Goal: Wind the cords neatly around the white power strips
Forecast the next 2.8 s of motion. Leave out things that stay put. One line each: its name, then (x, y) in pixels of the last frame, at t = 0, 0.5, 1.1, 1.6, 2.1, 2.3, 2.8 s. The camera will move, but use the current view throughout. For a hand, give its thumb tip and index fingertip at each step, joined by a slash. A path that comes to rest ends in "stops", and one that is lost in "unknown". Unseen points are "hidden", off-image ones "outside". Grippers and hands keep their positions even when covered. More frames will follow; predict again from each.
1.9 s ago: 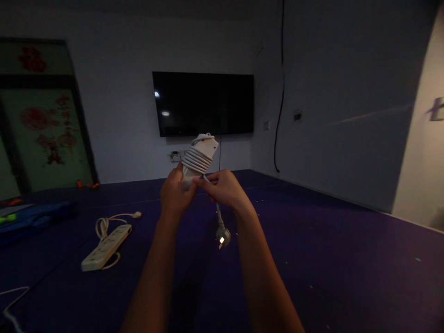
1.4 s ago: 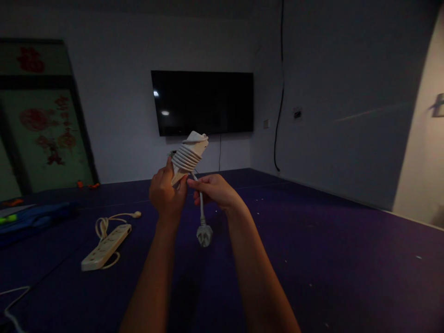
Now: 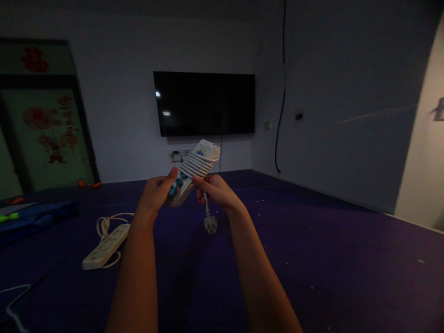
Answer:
white power strip with blue sockets: (191, 171) (185, 171) (177, 166) (184, 165) (187, 165) (186, 164) (192, 167)
left hand: (180, 167)/(178, 189) (176, 168)/(170, 189) (172, 169)/(168, 189) (185, 173)/(176, 180) (189, 172)/(182, 179) (185, 172)/(184, 180) (183, 177)/(186, 178)
right hand: (189, 176)/(192, 189) (186, 183)/(192, 196) (192, 180)/(188, 185) (194, 181)/(193, 189) (198, 184)/(189, 182) (191, 182)/(192, 180) (185, 180)/(199, 166)

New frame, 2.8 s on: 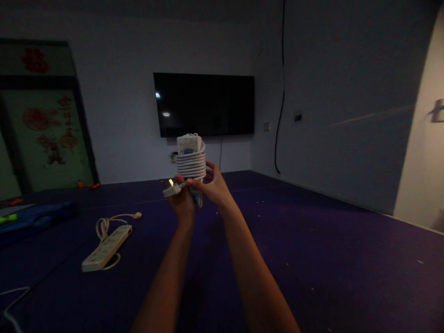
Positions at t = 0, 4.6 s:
white power strip with blue sockets: (192, 168) (278, 222)
left hand: (184, 178)/(187, 179) (104, 211)/(94, 215)
right hand: (186, 181)/(199, 168) (269, 177)/(271, 182)

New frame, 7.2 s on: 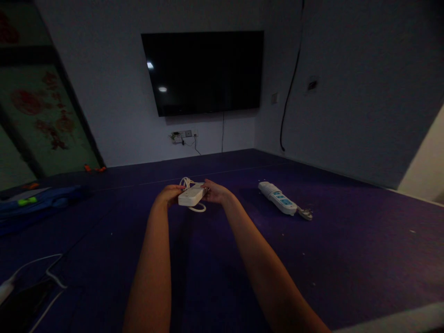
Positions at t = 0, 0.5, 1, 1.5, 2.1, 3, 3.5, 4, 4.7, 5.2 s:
white power strip with red side switch: (192, 194) (205, 213) (200, 225) (202, 234) stops
left hand: (190, 191)/(189, 189) (168, 191)/(169, 184) (170, 183)/(171, 171) (178, 186)/(186, 176) (166, 165)/(166, 163) (182, 156)/(185, 160) (189, 181)/(190, 159) (189, 183)/(191, 155) (187, 181)/(187, 165) (187, 182)/(187, 173)
right hand: (200, 188)/(204, 180) (206, 205)/(207, 186) (200, 219)/(192, 207) (202, 202)/(201, 182) (194, 190)/(195, 190) (190, 195)/(191, 195) (195, 188)/(196, 192) (195, 190)/(197, 194) (196, 187)/(194, 187) (194, 191)/(196, 186)

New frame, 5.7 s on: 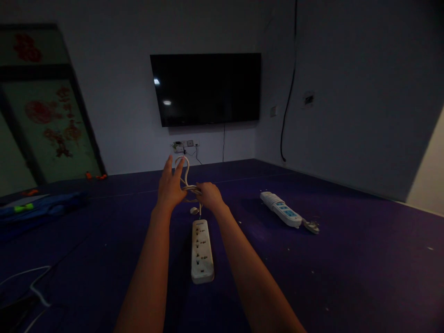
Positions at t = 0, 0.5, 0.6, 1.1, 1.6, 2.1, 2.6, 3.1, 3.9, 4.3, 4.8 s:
left hand: (184, 189)/(183, 159) (187, 192)/(184, 159) (188, 193)/(185, 160) (183, 192)/(179, 168) (181, 194)/(178, 178) (180, 193)/(180, 181) (181, 190)/(183, 182) (182, 191)/(185, 184) (187, 190)/(195, 190) (188, 188)/(188, 174) (188, 181)/(182, 169)
right hand: (198, 195)/(195, 192) (199, 197)/(194, 191) (199, 197)/(193, 192) (200, 202)/(195, 186) (195, 205)/(202, 197) (192, 208)/(197, 204) (196, 208)/(199, 206) (207, 207)/(208, 204) (207, 207)/(200, 203) (205, 202)/(200, 199) (207, 205)/(202, 206)

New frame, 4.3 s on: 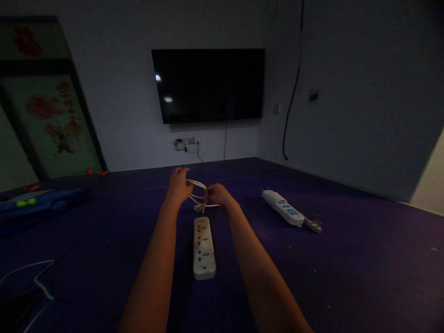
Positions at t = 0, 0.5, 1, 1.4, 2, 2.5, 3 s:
left hand: (191, 185)/(191, 170) (191, 178)/(185, 166) (198, 183)/(204, 158) (204, 181)/(210, 159) (200, 173)/(195, 182) (210, 188)/(203, 184) (202, 176)/(196, 182)
right hand: (208, 199)/(202, 197) (210, 203)/(204, 204) (218, 182)/(219, 179) (226, 171)/(232, 169) (225, 164)/(226, 176) (220, 160)/(224, 174) (213, 166)/(216, 164)

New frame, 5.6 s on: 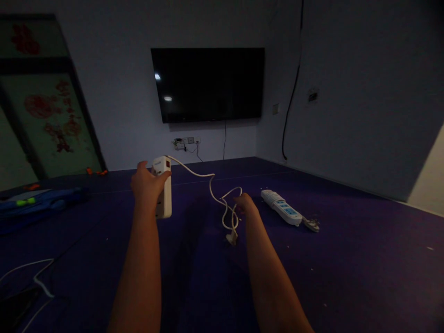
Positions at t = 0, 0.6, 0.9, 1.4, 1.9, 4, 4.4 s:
white power strip with red side switch: (162, 188) (135, 161) (157, 163) (182, 168) (192, 163) (143, 151) (147, 142)
left hand: (170, 172)/(150, 163) (158, 160)/(133, 139) (175, 167)/(168, 140) (199, 174)/(197, 146) (184, 179)/(178, 155) (158, 163)/(138, 158) (162, 154)/(145, 152)
right hand: (231, 200)/(234, 202) (206, 168)/(202, 175) (195, 162)/(194, 150) (202, 157)/(203, 151) (216, 152)/(217, 153) (209, 152)/(204, 154) (188, 189)/(185, 182)

